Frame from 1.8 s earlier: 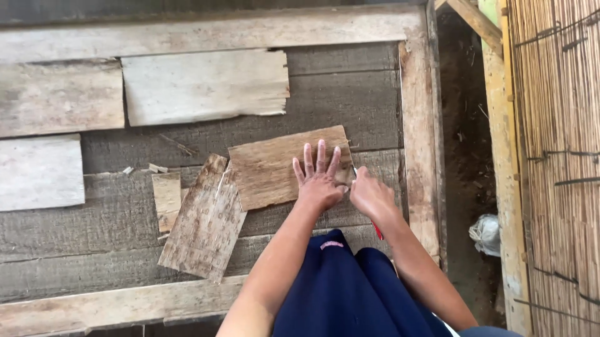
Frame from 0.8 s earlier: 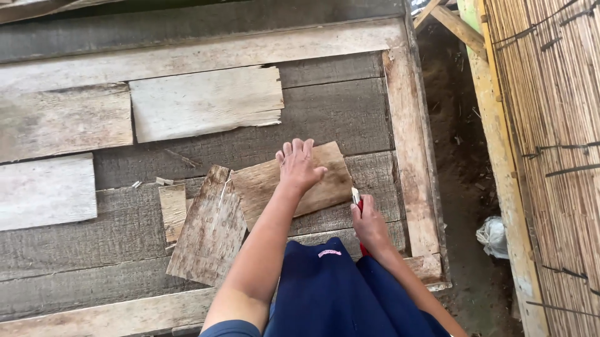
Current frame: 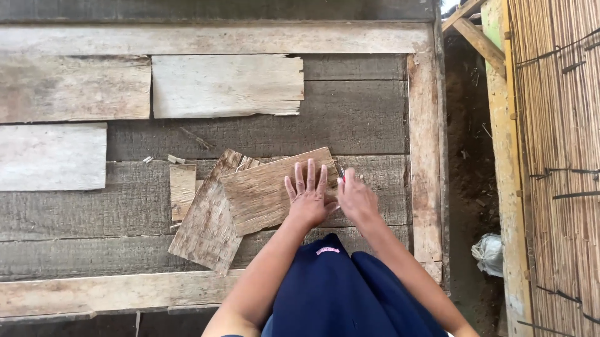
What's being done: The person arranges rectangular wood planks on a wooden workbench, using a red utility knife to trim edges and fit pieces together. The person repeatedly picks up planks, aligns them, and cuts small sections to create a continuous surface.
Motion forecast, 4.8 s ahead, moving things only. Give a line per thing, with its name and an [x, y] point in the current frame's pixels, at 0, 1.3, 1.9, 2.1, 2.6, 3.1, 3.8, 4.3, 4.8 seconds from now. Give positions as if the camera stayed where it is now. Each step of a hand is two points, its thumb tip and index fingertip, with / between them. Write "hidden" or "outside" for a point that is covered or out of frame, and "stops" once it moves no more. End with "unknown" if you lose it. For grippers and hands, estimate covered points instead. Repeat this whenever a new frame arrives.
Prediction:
red utility knife: [345, 183] [347, 209] [350, 203] [347, 197] [351, 204] [350, 206] [349, 201] [355, 214] [352, 216]
right hand: [340, 182]/[344, 182] [345, 211]/[348, 213] [338, 181]/[341, 182] [332, 175]/[338, 177] [336, 184]/[340, 183] [348, 210]/[351, 212] [335, 180]/[340, 181] [338, 191]/[342, 189] [353, 224]/[353, 224]

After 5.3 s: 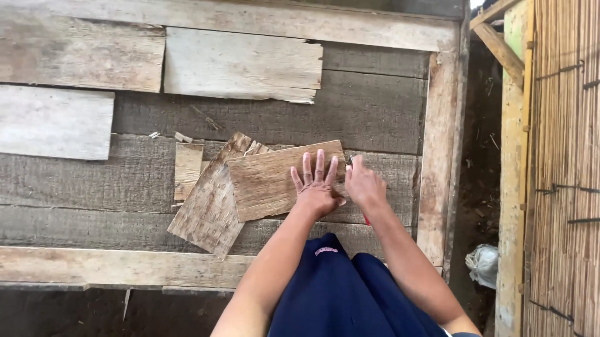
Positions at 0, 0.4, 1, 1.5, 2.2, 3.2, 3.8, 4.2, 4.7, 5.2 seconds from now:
brown rectangular wood veneer plank: [286, 181] [287, 181] [287, 179] [287, 179] [290, 183] [283, 197] [278, 198] [277, 193] [282, 199] [290, 203]
red utility knife: [360, 195] [359, 200] [355, 203] [356, 208] [355, 240] stops
left hand: [345, 202]/[335, 160] [344, 201]/[334, 160] [345, 200]/[334, 159] [346, 199]/[335, 158] [315, 166]/[305, 153] [310, 169]/[308, 164] [311, 174]/[311, 167] [306, 172]/[308, 163] [311, 174]/[313, 169] [316, 176]/[320, 168]
right hand: [345, 170]/[351, 171] [342, 177]/[348, 176] [351, 211]/[355, 211] [356, 218]/[356, 218] [354, 207]/[358, 199] [351, 215]/[353, 221] [340, 206]/[346, 213] [336, 188]/[341, 191] [341, 181]/[348, 188] [356, 186]/[355, 189]

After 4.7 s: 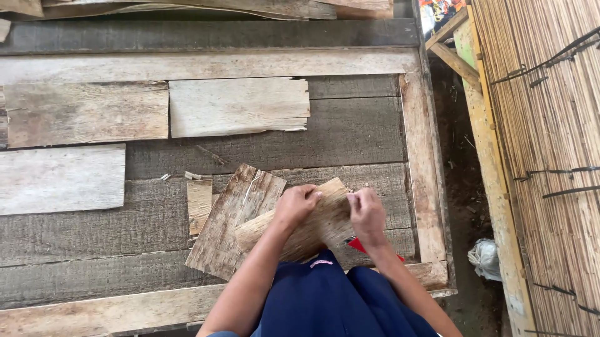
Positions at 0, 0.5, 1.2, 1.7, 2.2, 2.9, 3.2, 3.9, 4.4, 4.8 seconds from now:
brown rectangular wood veneer plank: [295, 222] [303, 224] [288, 214] [348, 155] [363, 106] [356, 108] [355, 107] [356, 107] [357, 103] [357, 100]
red utility knife: [366, 248] [366, 248] [366, 248] [366, 248] hidden hidden hidden hidden hidden [364, 231]
left hand: [318, 195]/[318, 190] [324, 196]/[326, 188] [309, 189]/[307, 183] [292, 151]/[266, 125] [313, 117]/[312, 100] [316, 118]/[314, 103] [315, 118]/[314, 103] [322, 130]/[319, 108] stops
right hand: [345, 197]/[353, 202] [359, 200]/[359, 203] [360, 205]/[360, 200] [398, 172]/[397, 163] [406, 116]/[415, 107] [393, 120]/[406, 107] [394, 120]/[406, 105] [396, 123]/[405, 107] [400, 149]/[397, 141] [356, 240]/[360, 236]

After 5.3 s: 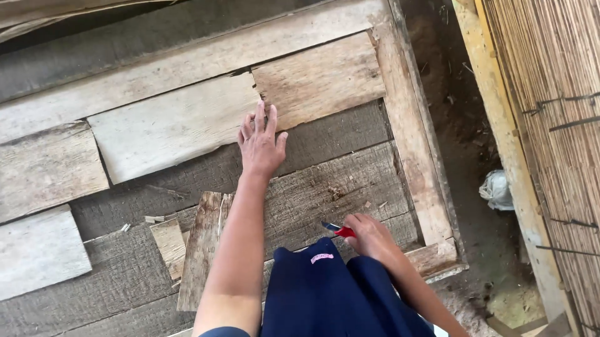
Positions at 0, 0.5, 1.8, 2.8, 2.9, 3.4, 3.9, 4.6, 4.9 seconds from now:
red utility knife: [347, 233] [338, 210] [224, 92] [233, 137] [237, 141] [231, 108] [231, 108] [238, 146] [237, 112]
left hand: [285, 137]/[273, 110] [287, 138]/[272, 107] [254, 109]/[246, 84] stops
right hand: [348, 244]/[349, 230] [323, 198]/[322, 189] [252, 103]/[247, 74] [265, 145]/[262, 115] [267, 147]/[264, 118] [259, 110]/[255, 81] [255, 104]/[249, 77] [270, 154]/[267, 127] [262, 113]/[259, 83]

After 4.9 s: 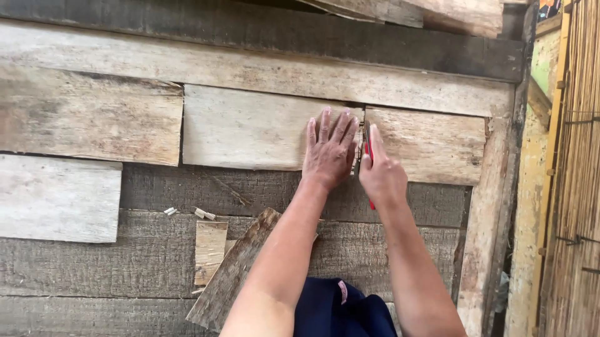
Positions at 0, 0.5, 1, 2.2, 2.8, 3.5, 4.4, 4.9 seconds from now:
red utility knife: [369, 161] [368, 157] [361, 182] [367, 186] [370, 151] [368, 149] [373, 153] [376, 150]
right hand: [367, 159]/[376, 129] [361, 153]/[362, 124] [361, 190]/[365, 160] [364, 182]/[368, 151] [366, 145]/[367, 114] stops

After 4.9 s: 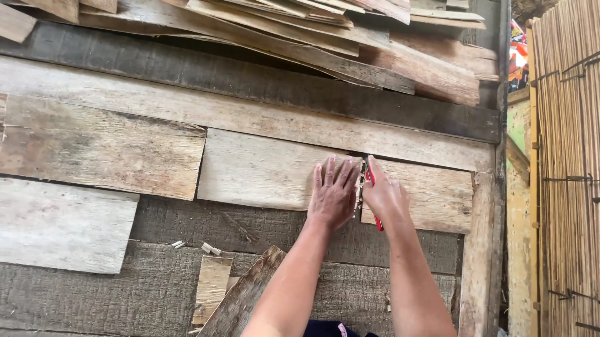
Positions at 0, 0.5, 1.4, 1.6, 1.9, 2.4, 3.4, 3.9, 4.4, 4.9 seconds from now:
brown rectangular wood veneer plank: [418, 195] [418, 195] [418, 195] [418, 195] [422, 201] [430, 218] [432, 238] [420, 233] [422, 227] [429, 227]
red utility knife: [373, 195] [373, 206] [367, 293] [371, 305] stops
left hand: [354, 190]/[359, 168] [354, 190]/[357, 168] [354, 191]/[358, 165] [354, 191]/[358, 167] [355, 189]/[358, 167] [352, 188]/[356, 167] [356, 191]/[354, 165] [369, 215]/[362, 172] stops
right hand: [367, 186]/[367, 159] [368, 198]/[370, 173] [362, 287]/[359, 256] [400, 245]/[413, 209] [385, 189]/[387, 169] [359, 193]/[356, 184] [354, 225]/[366, 203] [436, 261]/[451, 258] [445, 254]/[454, 252] [445, 258]/[451, 253]

